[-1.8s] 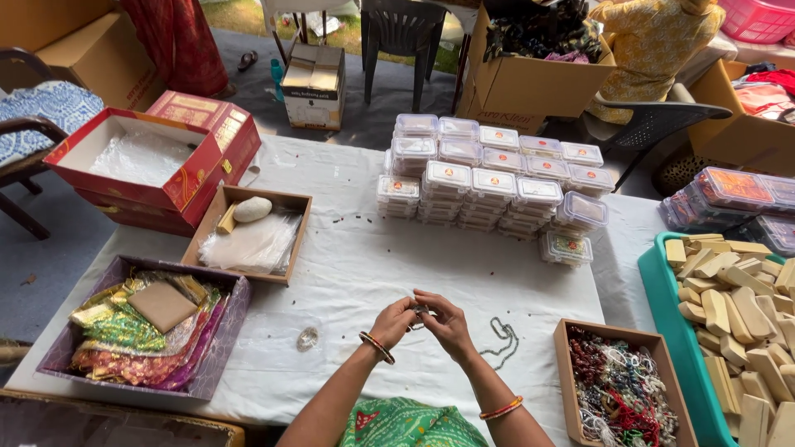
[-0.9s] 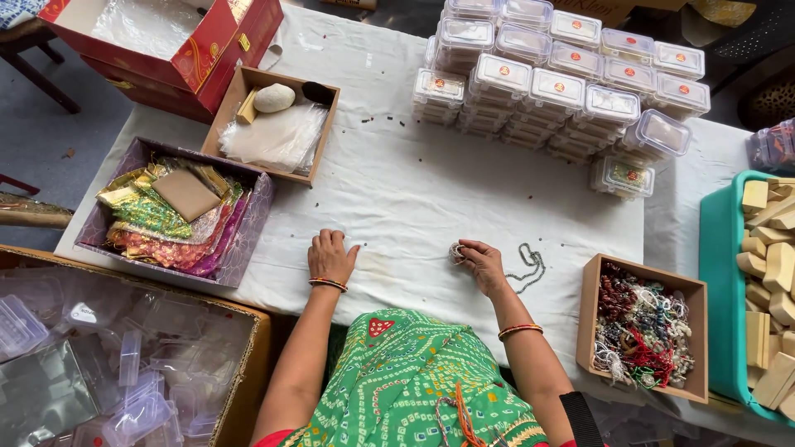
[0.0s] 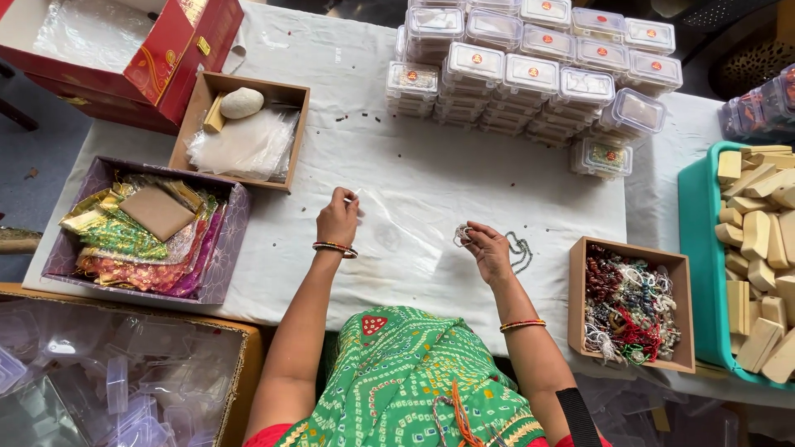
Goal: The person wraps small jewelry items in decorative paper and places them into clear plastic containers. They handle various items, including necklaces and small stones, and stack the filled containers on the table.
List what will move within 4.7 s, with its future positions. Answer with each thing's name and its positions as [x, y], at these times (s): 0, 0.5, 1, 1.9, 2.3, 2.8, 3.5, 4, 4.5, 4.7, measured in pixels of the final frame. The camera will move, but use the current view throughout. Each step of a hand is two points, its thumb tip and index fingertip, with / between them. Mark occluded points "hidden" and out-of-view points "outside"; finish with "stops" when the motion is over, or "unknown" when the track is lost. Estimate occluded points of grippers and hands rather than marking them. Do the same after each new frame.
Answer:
small coiled bead necklace: [462, 235] [444, 240] [443, 248] [416, 247] [399, 227] [370, 212] [401, 227] [418, 237] stops
dark green bead necklace: [519, 252] [519, 252] [519, 252] [519, 252] [519, 252] [519, 252] [541, 262] [575, 250] stops
clear plastic bag: [397, 228] [408, 221] [403, 222] [386, 217] [379, 216] [360, 205] [375, 202] [396, 210] [412, 221] [420, 224]
left hand: [359, 201]/[357, 203] [429, 263]/[423, 242] [415, 242]/[410, 237] [397, 243]/[407, 236] [390, 242]/[400, 217] [362, 220]/[364, 191] [387, 236]/[399, 212] [401, 239]/[419, 217] [408, 232]/[389, 196] [398, 237]/[391, 223]
right hand: [472, 231]/[468, 223] [452, 236]/[449, 229] [452, 244]/[447, 237] [421, 242]/[415, 236] [403, 225]/[407, 216] [396, 243]/[390, 240] [588, 258]/[589, 258] [445, 259]/[444, 237] [425, 220]/[432, 217] [444, 205]/[447, 204]

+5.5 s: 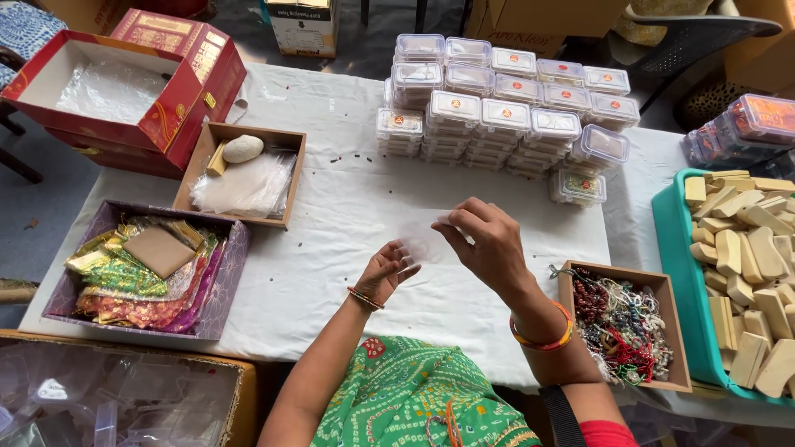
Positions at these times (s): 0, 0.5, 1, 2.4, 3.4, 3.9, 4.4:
small coiled bead necklace: [405, 256] [402, 258] [409, 261] [401, 262] [429, 270] [426, 268] hidden
clear plastic bag: [417, 243] [402, 232] [420, 227] [439, 258] [437, 236] [427, 244] [428, 239]
left hand: [398, 259]/[404, 241] [396, 248]/[407, 237] [406, 257]/[412, 251] [396, 255]/[399, 247] [427, 259]/[425, 254] [422, 259]/[418, 252] [408, 248]/[413, 250]
right hand: [430, 224]/[440, 221] [439, 255]/[426, 229] [453, 218]/[455, 198] [474, 247]/[472, 242] [437, 254]/[429, 250] [436, 257]/[431, 251] [434, 258]/[435, 254]

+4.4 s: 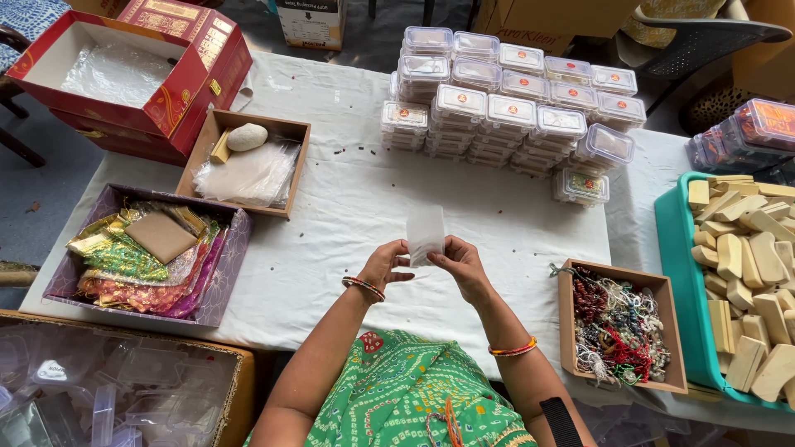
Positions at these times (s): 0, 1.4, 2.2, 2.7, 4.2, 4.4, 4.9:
clear plastic bag: [425, 237] [421, 255] [424, 280] [427, 278] [427, 285] [421, 284] [413, 272]
green and gold fabric pouch: [119, 255] [119, 255] [119, 255] [98, 244] [387, 242] [387, 245] [386, 236]
left hand: [405, 245]/[411, 248] [407, 246]/[415, 248] [347, 233]/[334, 216] [150, 231]/[116, 226] [398, 269]/[392, 260] [404, 275]/[394, 257] [392, 264]/[398, 256]
right hand: [431, 256]/[432, 252] [431, 255]/[429, 246] [426, 269]/[424, 264] [429, 269]/[427, 265] [427, 277]/[425, 266] [420, 277]/[414, 256] [417, 265]/[423, 256]

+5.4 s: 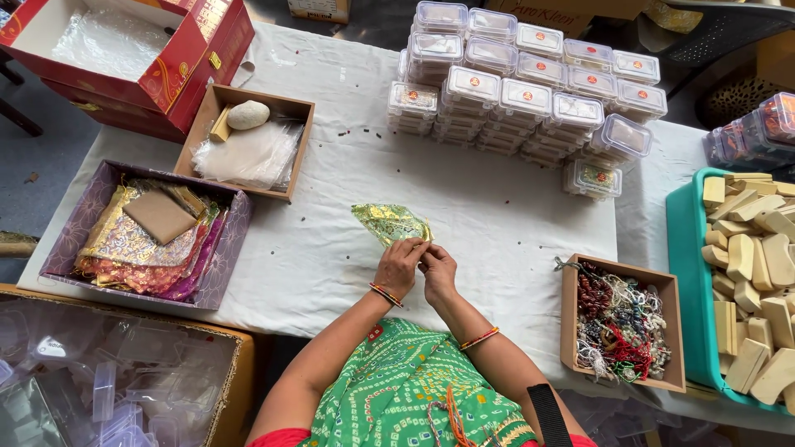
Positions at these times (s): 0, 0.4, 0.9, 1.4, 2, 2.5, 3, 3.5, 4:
green and gold fabric pouch: [393, 225] [391, 233] [390, 237] [400, 246] [408, 247] [443, 221] [428, 257] [420, 245] [426, 247]
left hand: [411, 260]/[426, 243] [410, 267]/[426, 250] [403, 273]/[418, 257] [417, 244]/[409, 224] [422, 239]/[416, 228] [401, 225]/[374, 203] [396, 237]/[408, 237] [401, 238]/[410, 232] [398, 229]/[407, 230]
right hand: [424, 248]/[425, 243] [422, 272]/[421, 257] [406, 265]/[404, 246] [423, 246]/[420, 241] [423, 252]/[425, 245] [446, 226]/[454, 223] [433, 239]/[438, 235] [450, 229]/[451, 221] [461, 238]/[460, 236]

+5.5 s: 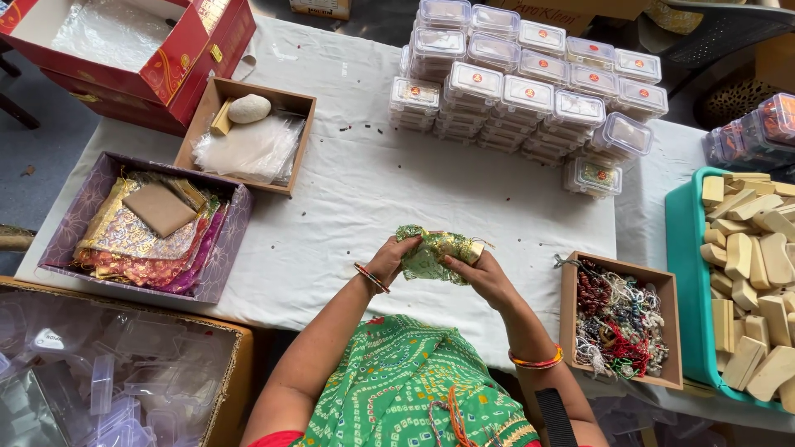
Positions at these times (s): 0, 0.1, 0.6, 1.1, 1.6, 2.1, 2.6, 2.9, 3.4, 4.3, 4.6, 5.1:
green and gold fabric pouch: [435, 255] [435, 255] [437, 249] [432, 252] [417, 255] [411, 263] [412, 266] [414, 266] [417, 265] [429, 267] [426, 267] [424, 270]
left hand: [417, 238]/[422, 239] [418, 238]/[428, 238] [416, 230]/[430, 234] [414, 250]/[409, 234] [403, 264]/[394, 237] [388, 252]/[392, 241] [399, 252]/[393, 245] [407, 262]/[402, 257] [401, 252]/[393, 251] [415, 268]/[417, 261] [414, 265]/[411, 258] [385, 263]/[399, 262]
right hand: [447, 260]/[442, 256] [439, 267]/[439, 259] [440, 264]/[438, 257] [454, 248]/[445, 248] [427, 258]/[421, 255] [414, 275]/[415, 277] [406, 301]/[407, 284] [406, 305]/[408, 284] [456, 255]/[468, 239] [451, 250]/[450, 246] [447, 259]/[448, 251] [461, 267]/[454, 263]

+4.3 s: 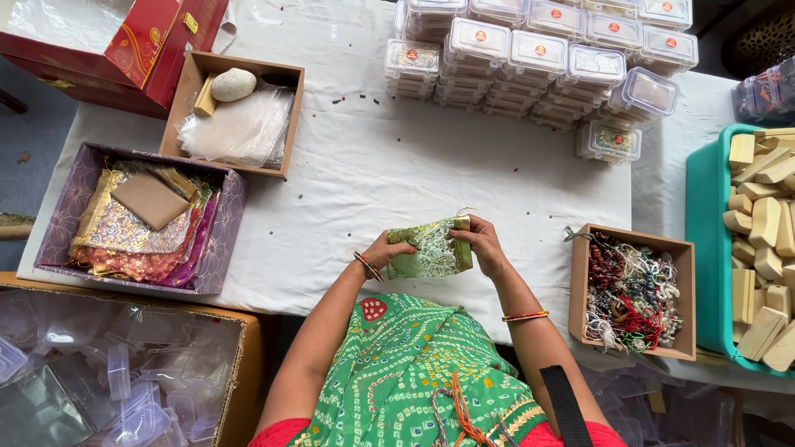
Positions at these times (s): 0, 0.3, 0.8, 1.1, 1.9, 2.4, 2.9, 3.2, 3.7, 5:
green and gold fabric pouch: [429, 248] [426, 247] [423, 251] [424, 254] [431, 251] [427, 230] [420, 225] [423, 224] [433, 227] [421, 238]
left hand: [414, 250]/[416, 242] [413, 246]/[410, 239] [383, 245]/[397, 243] [385, 251]/[393, 251] [402, 263]/[408, 243] [413, 258]/[415, 242] [419, 232]/[417, 217] [416, 234]/[419, 217] [425, 240]/[415, 229] [417, 233]/[415, 204]
right hand: [451, 230]/[450, 227] [447, 240]/[448, 231] [462, 246]/[454, 243] [464, 247]/[453, 249] [456, 247]/[454, 241] [449, 216]/[447, 209] [423, 248]/[421, 241] [426, 250]/[422, 241] [451, 225]/[448, 218] [438, 226]/[422, 222]

